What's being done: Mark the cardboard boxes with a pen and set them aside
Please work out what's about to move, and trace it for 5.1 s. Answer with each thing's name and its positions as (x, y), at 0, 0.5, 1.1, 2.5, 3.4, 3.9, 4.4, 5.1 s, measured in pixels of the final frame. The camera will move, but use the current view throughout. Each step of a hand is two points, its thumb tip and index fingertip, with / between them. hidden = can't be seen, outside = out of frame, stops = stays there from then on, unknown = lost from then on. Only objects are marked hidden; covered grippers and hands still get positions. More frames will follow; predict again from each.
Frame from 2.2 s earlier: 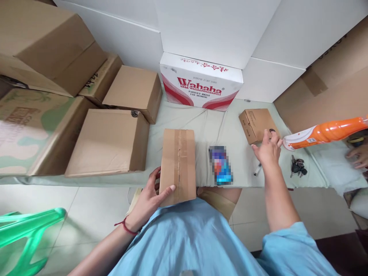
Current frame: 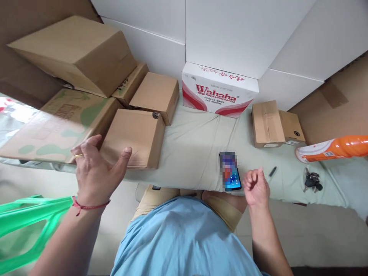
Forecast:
cardboard box with black corner mark: (133, 139) (136, 138) (170, 148) (199, 169) (199, 186) (192, 182) (203, 160) (206, 156)
pen: (272, 172) (272, 172) (272, 172) (271, 174) (232, 183) (219, 196) (228, 190) (240, 182)
left hand: (130, 149)/(99, 135) (154, 154)/(127, 130) (174, 177)/(160, 139) (171, 175)/(171, 173) (180, 154)/(185, 149) (168, 158)/(171, 155) (164, 168)/(168, 164) (178, 192)/(186, 177)
right hand: (261, 167)/(253, 178) (250, 160)/(232, 157) (254, 163)/(251, 179) (271, 171)/(272, 170) (223, 183)/(233, 179) (214, 212)/(221, 193) unknown

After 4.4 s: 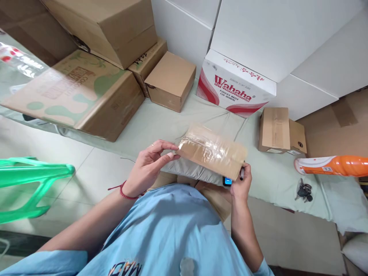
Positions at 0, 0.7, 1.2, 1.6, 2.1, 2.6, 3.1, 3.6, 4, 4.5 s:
cardboard box with black corner mark: (212, 151) (214, 148) (202, 146) (192, 139) (204, 145) (200, 148) (210, 142) (214, 142) (184, 145) (212, 141)
pen: (233, 184) (244, 179) (241, 173) (232, 176) (250, 170) (239, 171) (242, 181) (247, 188) (234, 192) (245, 177)
left hand: (174, 152)/(177, 149) (186, 176)/(196, 164) (170, 145)/(171, 143) (158, 141)/(159, 138) (172, 158)/(167, 147) (173, 156)/(172, 148) (177, 158)/(172, 153) (180, 155)/(174, 150) (170, 154)/(162, 150) (179, 155)/(172, 154)

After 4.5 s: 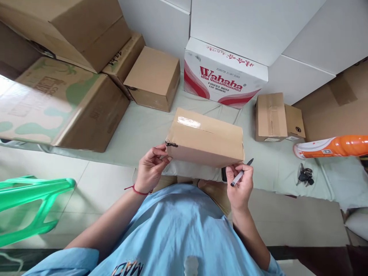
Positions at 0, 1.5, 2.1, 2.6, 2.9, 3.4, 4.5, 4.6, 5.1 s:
cardboard box with black corner mark: (205, 139) (198, 153) (196, 148) (197, 148) (197, 147) (197, 148) (189, 145) (187, 146) (176, 147)
pen: (241, 172) (254, 156) (187, 127) (184, 129) (187, 128) (190, 125) (238, 167) (238, 172) (244, 168)
left hand: (172, 157)/(165, 157) (175, 158)/(173, 150) (186, 168)/(194, 163) stops
right hand: (226, 168)/(235, 170) (255, 147)/(244, 147) (177, 126)/(180, 134) (176, 132)/(178, 137) (180, 130)/(181, 134) (181, 121)/(183, 127) (221, 163)/(232, 159) (219, 168)/(229, 164) (234, 168)/(237, 163)

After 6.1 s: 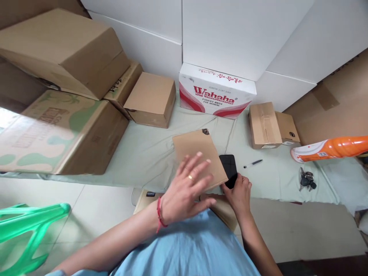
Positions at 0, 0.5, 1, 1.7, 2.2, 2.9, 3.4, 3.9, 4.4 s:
cardboard box with black corner mark: (200, 159) (190, 150) (190, 150) (190, 150) (190, 150) (174, 157) (292, 179) (290, 173) (290, 173)
smartphone: (229, 169) (234, 174) (214, 152) (217, 152) (226, 172) (222, 174) stops
left hand: (211, 192)/(210, 174) (209, 180)/(211, 170) (208, 179)/(210, 170) (208, 192)/(215, 170) (174, 180)/(174, 167) (170, 181)/(168, 163) (207, 184)/(208, 184) (155, 146)/(139, 138) (168, 117)/(150, 108)
right hand: (224, 181)/(237, 173) (230, 183)/(241, 172) (206, 166)/(227, 146) (205, 167)/(230, 147) (223, 182)/(236, 171) (195, 186)/(204, 156) (315, 205)/(305, 200) (312, 197)/(332, 193) (320, 215)/(331, 216)

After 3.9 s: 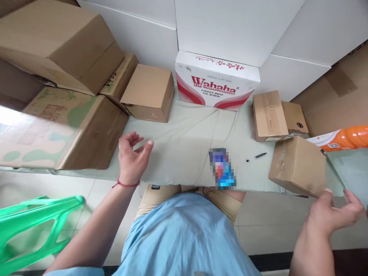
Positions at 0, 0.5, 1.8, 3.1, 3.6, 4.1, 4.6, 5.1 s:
cardboard box with torn corner: (148, 92) (148, 88) (174, 158) (198, 151) (199, 144) (183, 147) (187, 147) (200, 150)
pen: (256, 157) (256, 157) (256, 157) (286, 161) (244, 156) (238, 163) (241, 165) hidden
smartphone: (223, 168) (223, 168) (232, 174) (208, 178) stops
left hand: (154, 140)/(138, 132) (167, 110)/(149, 102) (173, 187)/(162, 168) (168, 171)/(171, 159) (186, 201)/(183, 167) (159, 164)/(162, 167) (164, 169)/(162, 164) (164, 179)/(156, 171)
right hand: (319, 190)/(342, 187) (327, 209)/(340, 210) (231, 183)/(246, 169) (276, 147)/(274, 140) (234, 154)/(238, 160) (212, 179)/(217, 176) (218, 174)/(228, 173) (242, 164)/(238, 162)

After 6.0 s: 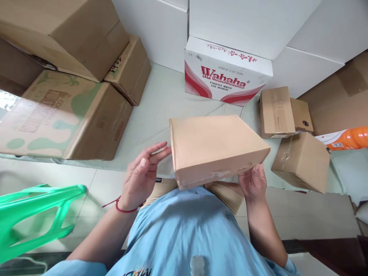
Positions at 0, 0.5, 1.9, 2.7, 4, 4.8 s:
cardboard box with torn corner: (216, 149) (203, 151) (203, 147) (224, 165) (223, 163) (218, 164)
pen: hidden (258, 157) (249, 163) (289, 165) (270, 157) (263, 169)
left hand: (145, 157)/(163, 145) (169, 154)/(167, 162) (168, 175)/(166, 149) (229, 205)/(244, 197) (231, 201)/(244, 195) (221, 200)/(235, 195)
right hand: (254, 164)/(249, 157) (245, 170)/(246, 165) (234, 170)/(246, 174) (332, 174)/(290, 160) (250, 146)/(245, 151) (265, 170)/(258, 162)

